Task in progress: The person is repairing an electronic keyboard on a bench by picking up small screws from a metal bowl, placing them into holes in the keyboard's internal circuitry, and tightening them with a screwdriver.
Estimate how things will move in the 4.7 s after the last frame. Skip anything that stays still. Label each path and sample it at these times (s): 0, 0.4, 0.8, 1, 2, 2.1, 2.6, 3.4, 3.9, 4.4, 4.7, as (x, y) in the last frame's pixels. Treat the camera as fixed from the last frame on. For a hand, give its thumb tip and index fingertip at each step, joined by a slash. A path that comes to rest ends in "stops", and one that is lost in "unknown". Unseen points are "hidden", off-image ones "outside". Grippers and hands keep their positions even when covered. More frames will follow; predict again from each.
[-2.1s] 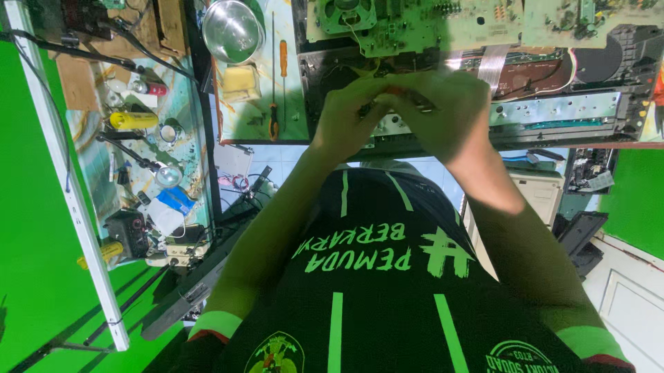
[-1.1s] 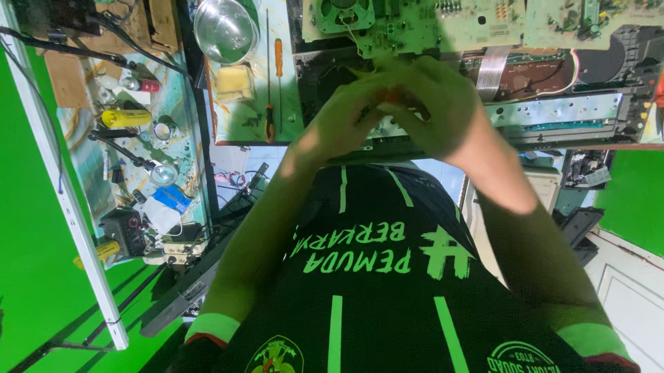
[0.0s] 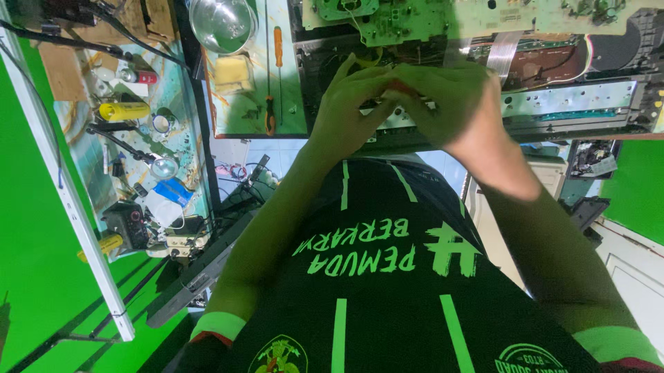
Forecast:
screwdriver with thick translucent orange handle: (397, 87) (394, 91) (397, 81) (398, 90) (396, 94) (389, 92) (408, 69) (389, 83) (386, 85) (386, 94) (384, 95)
left hand: (394, 103)/(397, 80) (389, 100)/(392, 89) (396, 101)/(395, 77) (390, 102)/(401, 86) (391, 102)/(395, 94) (396, 98)/(402, 85) (400, 93)/(399, 65) (387, 95)/(390, 94) (389, 93)/(392, 85) (390, 95)/(396, 91) (392, 100)/(397, 97)
right hand: (397, 89)/(400, 80) (403, 98)/(394, 86) (405, 85)/(404, 78) (410, 88)/(398, 78) (395, 85)/(389, 76) (402, 91)/(393, 82) (409, 73)/(410, 66) (378, 91)/(387, 79) (391, 85)/(384, 74) (390, 83)/(389, 79) (406, 91)/(396, 85)

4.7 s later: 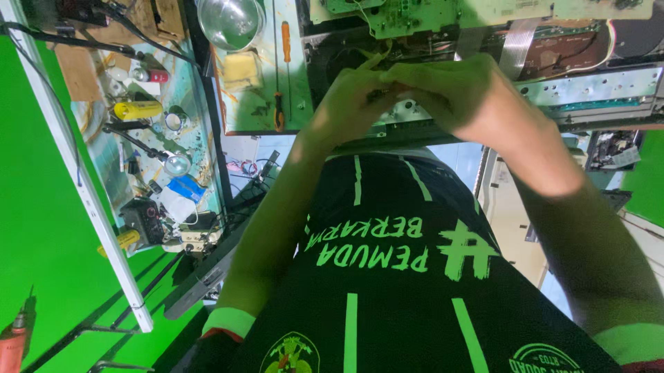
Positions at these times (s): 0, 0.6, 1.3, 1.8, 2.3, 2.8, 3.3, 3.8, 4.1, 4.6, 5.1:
screwdriver with thick translucent orange handle: (394, 88) (402, 76) (408, 78) (404, 88) (397, 80) (341, 55) (320, 81) (333, 88) (332, 85) (337, 79) (338, 94)
left hand: (402, 93)/(407, 90) (393, 87)/(410, 68) (400, 90)/(410, 77) (404, 94)/(411, 80) (401, 89)/(405, 72) (348, 57)/(357, 46) (325, 77)/(335, 74) (337, 80)/(347, 75) (335, 76)/(346, 71) (334, 69)/(347, 59) (325, 88)/(324, 75)
right hand: (417, 83)/(406, 78) (398, 79)/(402, 78) (404, 82)/(406, 73) (409, 85)/(406, 75) (392, 84)/(398, 84) (404, 94)/(408, 75) (394, 103)/(398, 85) (395, 104)/(401, 79) (392, 104)/(401, 76) (389, 104)/(398, 80) (412, 115)/(407, 105)

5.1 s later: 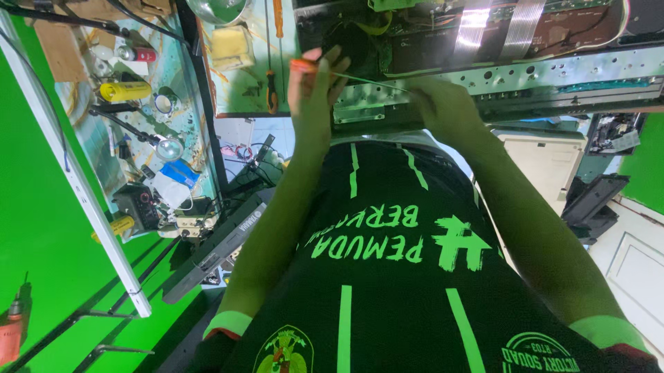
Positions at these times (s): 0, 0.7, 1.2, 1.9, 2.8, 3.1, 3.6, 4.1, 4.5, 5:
screwdriver with thick translucent orange handle: (334, 74) (372, 102) (359, 104) stops
left hand: (320, 67)/(319, 53) (355, 111)/(353, 96) (322, 94)/(319, 85) (157, 96)/(161, 86) outside outside outside outside outside outside
right hand: (411, 96)/(406, 85) (436, 96)/(436, 84) (396, 91)/(395, 79) (263, 83)/(268, 76) (226, 41)/(234, 29) (193, 10)/(208, 15) outside outside outside outside

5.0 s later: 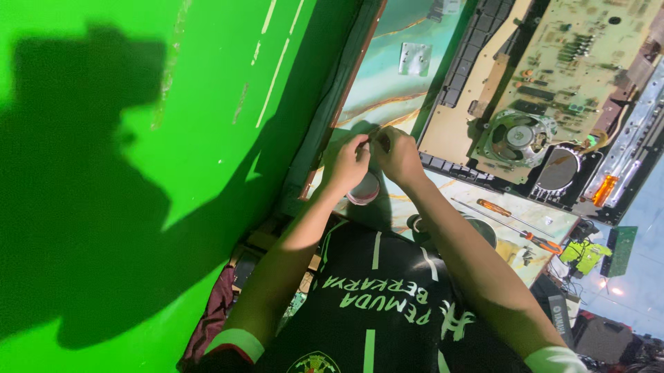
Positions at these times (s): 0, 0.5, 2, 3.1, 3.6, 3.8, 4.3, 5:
small metal screw: (370, 139) (416, 173) (557, 268) outside (626, 189) (614, 175) (582, 134) hidden
left hand: (369, 144)/(369, 134) (412, 173)/(416, 175) (548, 263)/(543, 263) (659, 240)/(657, 232) (606, 190)/(603, 185) (604, 183)/(602, 173) (541, 172)/(534, 147) (526, 163)/(519, 142)
right hand: (374, 143)/(378, 137) (424, 182)/(427, 174) (573, 283)/(574, 273) outside (655, 194)/(650, 185) (633, 176)/(629, 167) (587, 135)/(580, 131) (527, 127)/(521, 120)

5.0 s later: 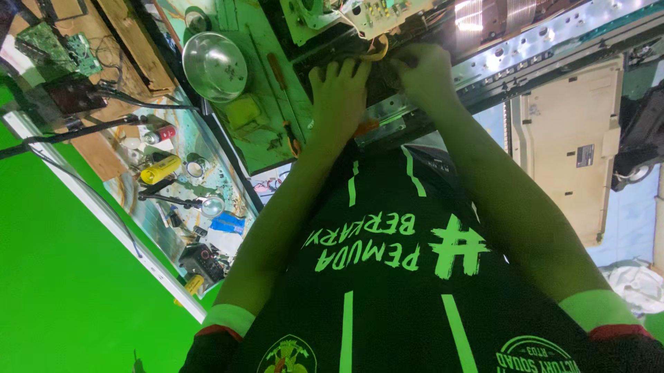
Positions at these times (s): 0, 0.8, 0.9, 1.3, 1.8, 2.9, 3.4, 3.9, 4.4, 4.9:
screwdriver with thick translucent orange handle: (376, 123) (376, 123) (376, 123) (376, 123) (376, 123) (376, 123) (376, 123) (385, 116) (384, 145) (470, 131)
left hand: (360, 86)/(367, 56) (360, 91)/(369, 54) (361, 89)/(371, 54) (361, 92)/(369, 56) (360, 85)/(371, 54) (363, 86)/(367, 62) (371, 121)/(368, 110) (368, 118)/(369, 103) (399, 152)/(341, 116) (399, 127)/(405, 109)
right hand: (393, 61)/(396, 53) (387, 57)/(390, 48) (382, 57)/(386, 49) (383, 50)/(391, 42) (384, 51)/(391, 43) (399, 62)/(404, 68) (412, 102)/(406, 91) (408, 103)/(402, 92) (413, 127)/(412, 120) (431, 124)/(432, 117)

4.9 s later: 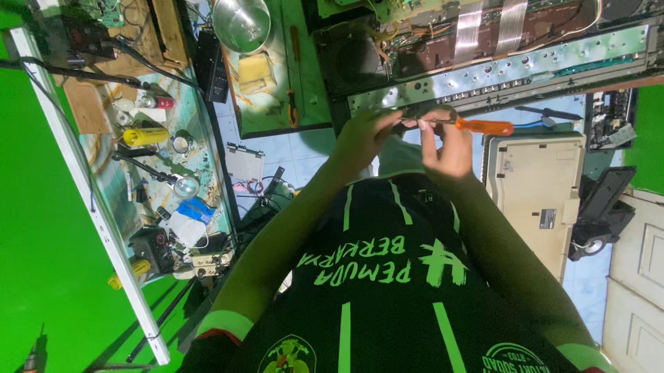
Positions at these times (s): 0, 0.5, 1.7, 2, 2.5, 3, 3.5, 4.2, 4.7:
screwdriver with thick translucent orange handle: (456, 123) (468, 115) (464, 68) (458, 63) (461, 59) (439, 65) (412, 46) (411, 40) (420, 30)
left hand: (393, 126)/(401, 109) (398, 92)/(399, 78) (379, 69)/(370, 71) (377, 66)/(372, 66) (378, 66)/(372, 67) (377, 65)/(375, 67) (363, 66)/(359, 64) (415, 42)/(416, 22) (403, 52)/(411, 34)
right hand: (422, 125)/(424, 119) (415, 104)/(411, 88) (407, 67)/(401, 61) (403, 66)/(400, 62) (405, 68)/(401, 64) (398, 72)/(399, 71) (391, 66)/(396, 73) (397, 69)/(401, 75) (443, 40)/(429, 2)

